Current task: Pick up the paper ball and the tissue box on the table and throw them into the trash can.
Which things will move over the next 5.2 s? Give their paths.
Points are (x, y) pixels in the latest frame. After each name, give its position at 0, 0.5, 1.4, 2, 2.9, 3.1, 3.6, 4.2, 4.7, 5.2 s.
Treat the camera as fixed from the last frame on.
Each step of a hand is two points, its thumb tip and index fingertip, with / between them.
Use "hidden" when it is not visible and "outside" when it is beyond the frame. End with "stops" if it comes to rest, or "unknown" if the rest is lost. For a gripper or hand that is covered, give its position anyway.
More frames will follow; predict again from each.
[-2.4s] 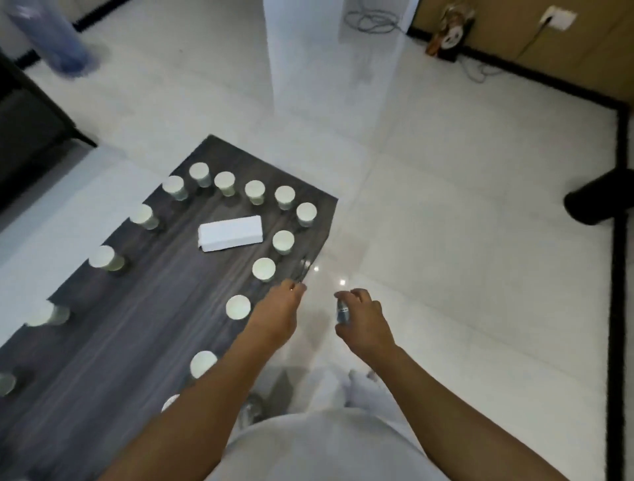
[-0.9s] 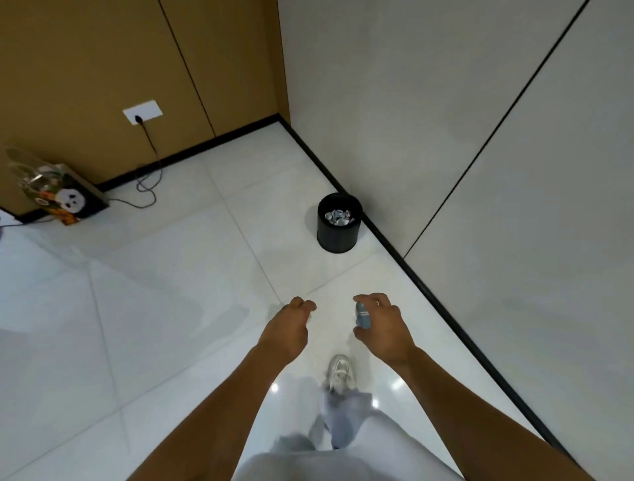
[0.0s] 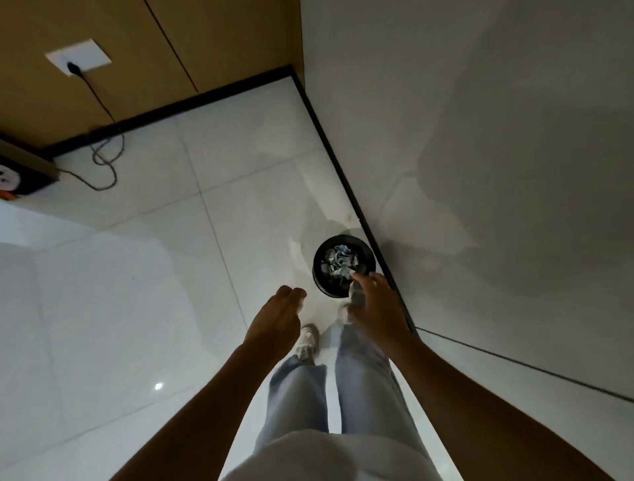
left hand: (289, 308)/(303, 294) (356, 266)/(350, 245) (230, 477)/(207, 463) outside outside unknown
right hand: (348, 303)/(354, 271) (373, 270)/(371, 248) (250, 440)/(217, 423) outside outside unknown

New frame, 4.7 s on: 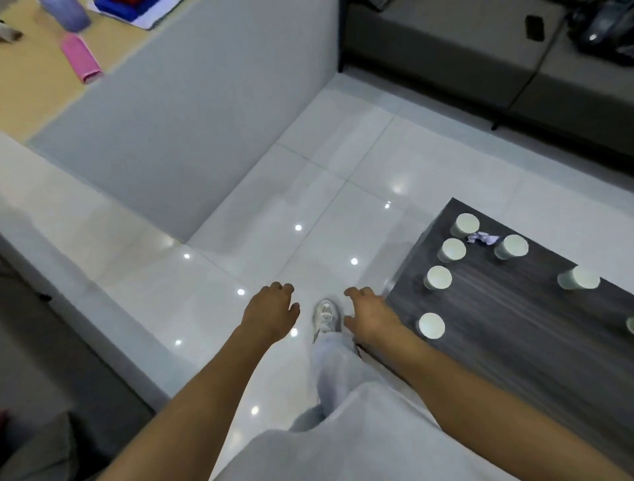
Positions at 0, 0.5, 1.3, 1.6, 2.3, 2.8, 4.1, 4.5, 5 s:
white and purple paper ball: (482, 238) (482, 238) (482, 238) (482, 238) (482, 238) hidden (633, 190) outside outside
left hand: (297, 298)/(290, 285) (341, 168)/(339, 161) (484, 114)/(487, 118) (527, 132)/(530, 138) (540, 181)/(543, 193) (489, 226)/(486, 244) outside outside outside
right hand: (347, 315)/(346, 290) (372, 198)/(380, 185) (480, 161)/(493, 172) (514, 180)/(527, 195) (513, 205)/(512, 221) (488, 221)/(485, 237) (597, 191)/(595, 213) outside outside

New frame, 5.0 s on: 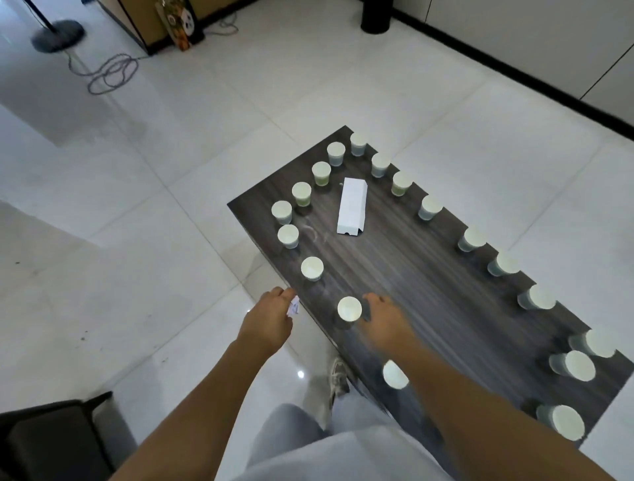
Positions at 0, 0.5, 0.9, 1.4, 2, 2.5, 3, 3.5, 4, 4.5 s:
white and purple paper ball: (293, 306) (282, 218) (275, 175) (298, 176) (287, 157) (203, 86) (196, 32) outside outside outside
white tissue box: (352, 206) (352, 206) (352, 206) (352, 202) (353, 184) (255, 110) (236, 46) outside outside outside
left hand: (291, 310)/(292, 301) (281, 221)/(287, 214) (275, 176)/(278, 173) (296, 180)/(300, 175) (286, 160)/(291, 157) (193, 88)/(202, 91) (187, 36)/(197, 38) outside outside outside
right hand: (360, 319)/(366, 297) (338, 235)/(349, 225) (324, 200)/(336, 194) (339, 204)/(355, 195) (338, 187)/(358, 174) (242, 114)/(263, 101) (225, 55)/(242, 40) outside outside outside

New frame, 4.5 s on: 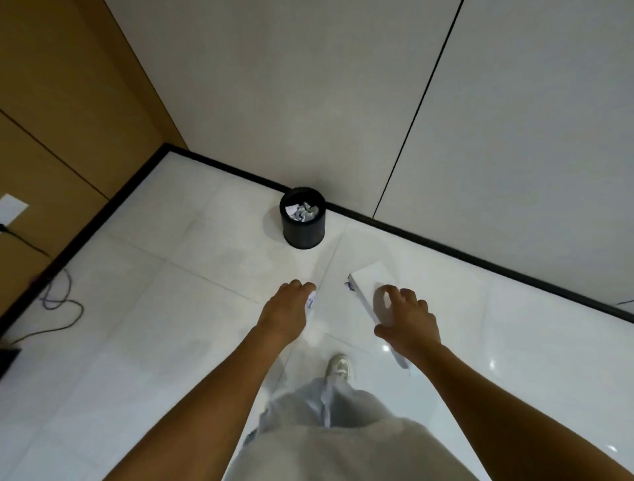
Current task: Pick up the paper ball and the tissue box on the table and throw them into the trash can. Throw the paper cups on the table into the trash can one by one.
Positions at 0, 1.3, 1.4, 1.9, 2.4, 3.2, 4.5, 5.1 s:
white and purple paper ball: (311, 300) (309, 174) hidden hidden hidden hidden hidden hidden
white tissue box: (379, 303) (340, 167) (336, 169) (313, 190) (299, 197) (311, 204) stops
left hand: (297, 304)/(309, 295) (313, 177)/(303, 173) (308, 181)/(300, 176) (300, 191)/(293, 191) (299, 209)/(291, 210) (341, 278)/(330, 283) outside outside
right hand: (377, 328)/(384, 291) (336, 172)/(337, 159) (332, 174)/(333, 161) (314, 193)/(311, 185) (305, 204)/(301, 198) (334, 258)/(315, 262) outside outside

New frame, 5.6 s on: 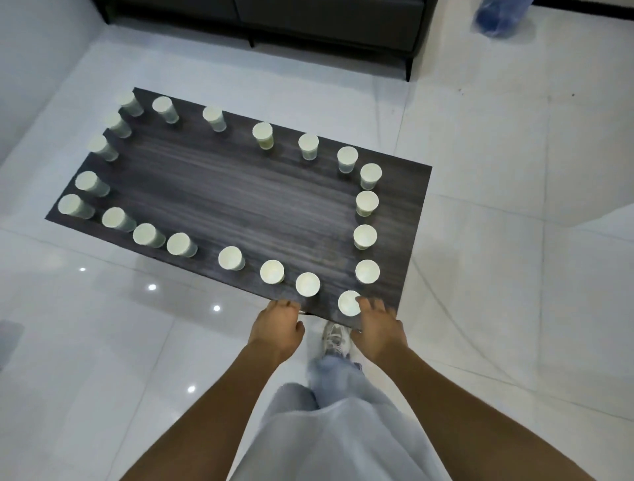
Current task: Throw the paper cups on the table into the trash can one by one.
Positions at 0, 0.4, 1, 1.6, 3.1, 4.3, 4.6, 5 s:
paper cup: (308, 285) (308, 285) (312, 289) (380, 316) outside outside outside outside
paper cup: (350, 303) (350, 303) (342, 304) (408, 359) outside outside outside outside
left hand: (300, 315)/(299, 300) (314, 286)/(315, 269) (309, 295)/(321, 278) (376, 324)/(399, 309) outside outside outside outside
right hand: (354, 327)/(359, 297) (344, 307)/(348, 282) (338, 312)/(343, 290) (400, 366)/(422, 352) unknown

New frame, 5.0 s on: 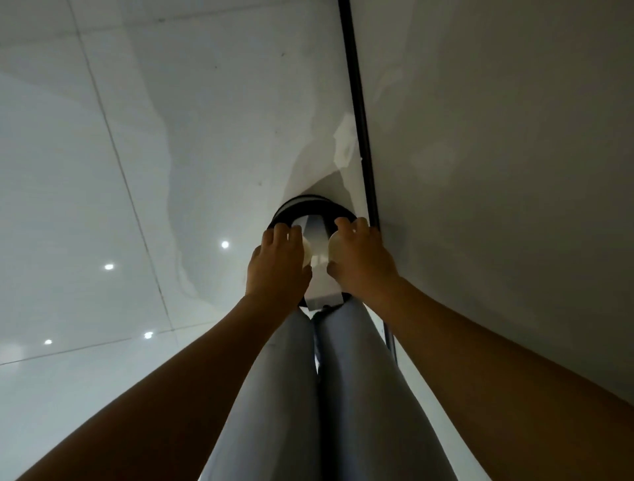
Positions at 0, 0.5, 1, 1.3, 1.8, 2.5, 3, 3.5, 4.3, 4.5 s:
paper cup: (304, 252) (293, 238) (293, 238) (293, 238) hidden hidden hidden hidden hidden hidden
paper cup: (335, 248) (330, 231) (330, 231) (330, 231) hidden hidden hidden hidden hidden hidden
left hand: (313, 262)/(297, 223) (284, 289)/(268, 253) outside unknown
right hand: (330, 261)/(338, 217) (326, 287)/(332, 247) outside unknown

